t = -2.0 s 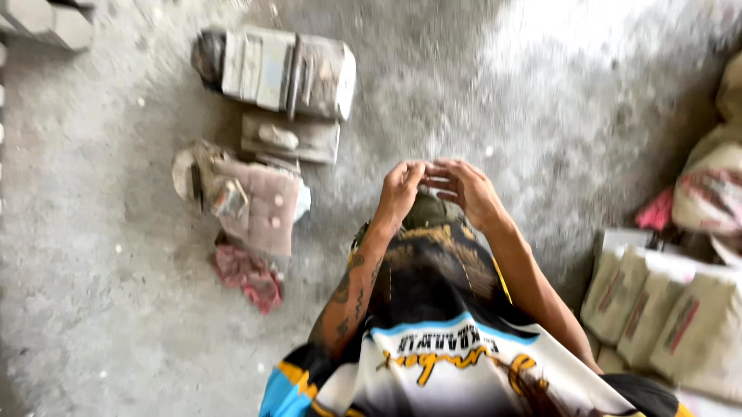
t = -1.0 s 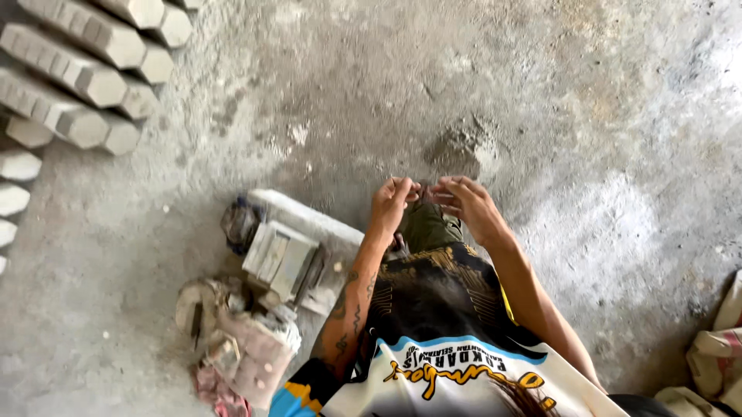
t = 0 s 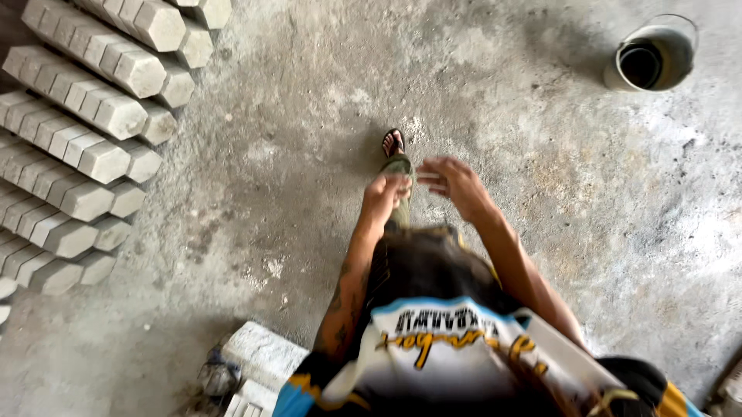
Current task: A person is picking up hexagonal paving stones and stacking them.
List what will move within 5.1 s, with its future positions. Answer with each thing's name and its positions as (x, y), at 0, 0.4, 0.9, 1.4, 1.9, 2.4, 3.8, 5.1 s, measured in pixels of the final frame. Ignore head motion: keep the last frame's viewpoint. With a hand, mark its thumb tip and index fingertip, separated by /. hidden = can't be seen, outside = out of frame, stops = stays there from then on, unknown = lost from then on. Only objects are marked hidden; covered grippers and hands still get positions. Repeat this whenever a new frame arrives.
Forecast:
left hand: (404, 176)/(407, 181) outside outside outside outside outside outside outside
right hand: (430, 160)/(422, 161) outside outside outside outside outside outside outside

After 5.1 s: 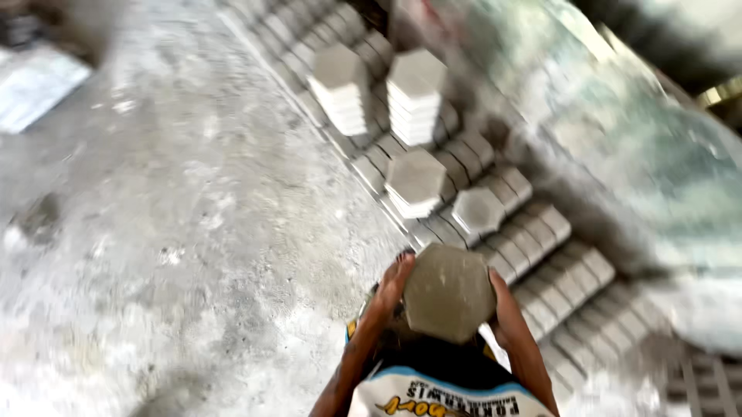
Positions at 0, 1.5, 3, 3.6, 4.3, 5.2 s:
small stack of gray hexagonal paving stones: (448, 292) (102, 333) outside outside outside outside
left hand: (409, 255)/(431, 270) (119, 344)/(157, 343) outside outside outside outside
right hand: (493, 270)/(475, 269) (57, 299)/(125, 282) outside outside outside outside

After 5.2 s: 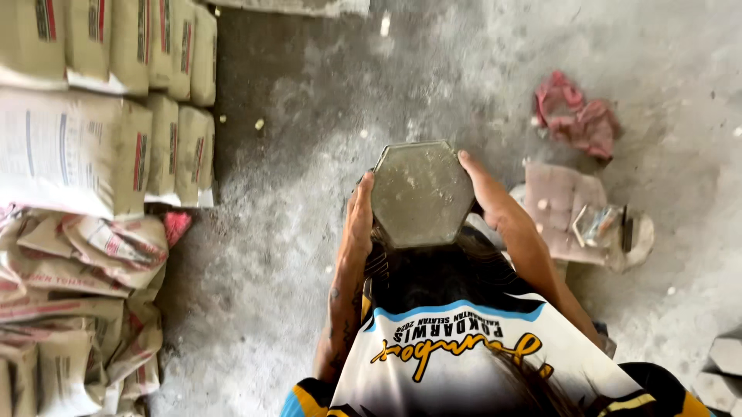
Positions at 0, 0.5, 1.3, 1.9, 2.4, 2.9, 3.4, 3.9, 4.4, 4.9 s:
small stack of gray hexagonal paving stones: (421, 195) outside outside outside outside outside hidden hidden hidden hidden
left hand: (368, 173)/(371, 175) outside outside outside outside outside unknown
right hand: (445, 142)/(456, 153) outside outside outside unknown

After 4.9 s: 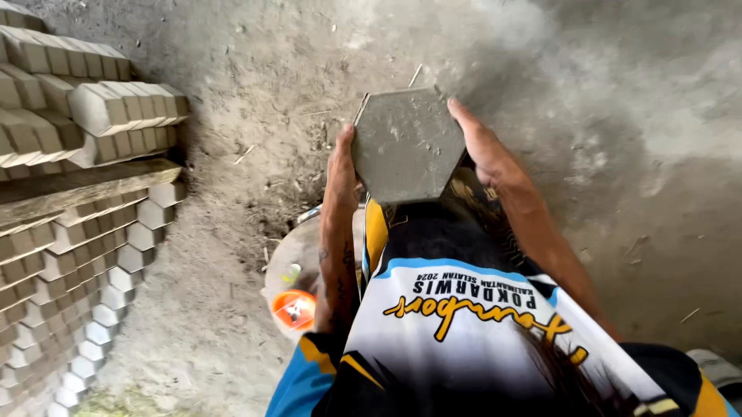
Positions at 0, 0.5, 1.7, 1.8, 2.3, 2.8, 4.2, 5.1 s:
small stack of gray hexagonal paving stones: (407, 146) (268, 182) (110, 297) (88, 314) outside outside outside outside
left hand: (353, 121)/(362, 133) (217, 154)/(237, 154) (31, 291)/(75, 282) (16, 307)/(59, 298) outside outside outside outside
right hand: (449, 92)/(449, 103) (284, 154)/(319, 155) (145, 272)/(162, 272) (126, 291)/(141, 290) (6, 356)/(51, 341) outside/(11, 401) outside outside

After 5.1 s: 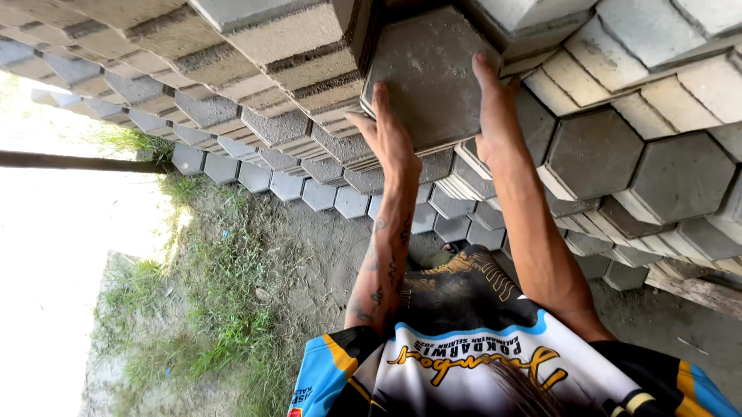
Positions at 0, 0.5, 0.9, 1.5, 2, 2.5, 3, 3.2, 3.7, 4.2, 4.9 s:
small stack of gray hexagonal paving stones: (431, 81) (435, 60) (434, 76) (436, 85) (433, 112) (427, 125) (427, 114) (429, 94) (435, 65) (433, 81) (438, 107)
left hand: (376, 88)/(346, 116) (379, 67)/(348, 105) (392, 97)/(349, 109) (419, 148)/(372, 104) (448, 183)/(374, 143) (398, 174)/(358, 133) (384, 123)/(381, 129) (388, 104)/(388, 117) (388, 77)/(358, 105) (391, 84)/(396, 125) (400, 151)/(374, 108)
right hand: (476, 53)/(520, 81) (489, 28)/(496, 42) (474, 107)/(490, 75) (461, 128)/(497, 106) (467, 164)/(500, 128) (454, 170)/(490, 139) (424, 188)/(481, 128) (435, 165)/(490, 106) (440, 141)/(490, 77) (443, 150)/(486, 77) (460, 151)/(503, 134)

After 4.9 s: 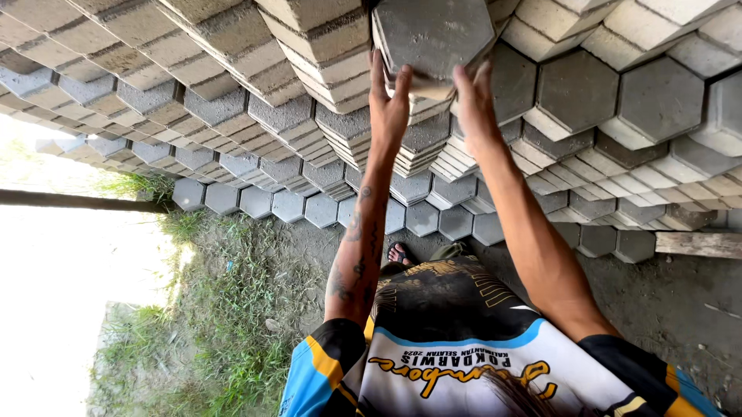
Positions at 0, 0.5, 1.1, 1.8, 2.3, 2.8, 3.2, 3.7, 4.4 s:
small stack of gray hexagonal paving stones: (432, 34) (423, 41) (426, 35) (421, 32) (424, 3) (431, 16) (431, 16) hidden hidden
left hand: (406, 68)/(376, 48) (403, 80)/(355, 60) (404, 101)/(373, 70) (424, 90)/(381, 73) (415, 59)/(384, 50) (457, 151)/(448, 132) (587, 310)/(583, 285) (705, 415)/(703, 384) outside
right hand: (459, 62)/(492, 59) (451, 101)/(501, 53) (431, 104)/(511, 39) (399, 84)/(481, 53) (398, 59)/(482, 32) (460, 147)/(473, 130) (588, 275)/(563, 266) outside outside

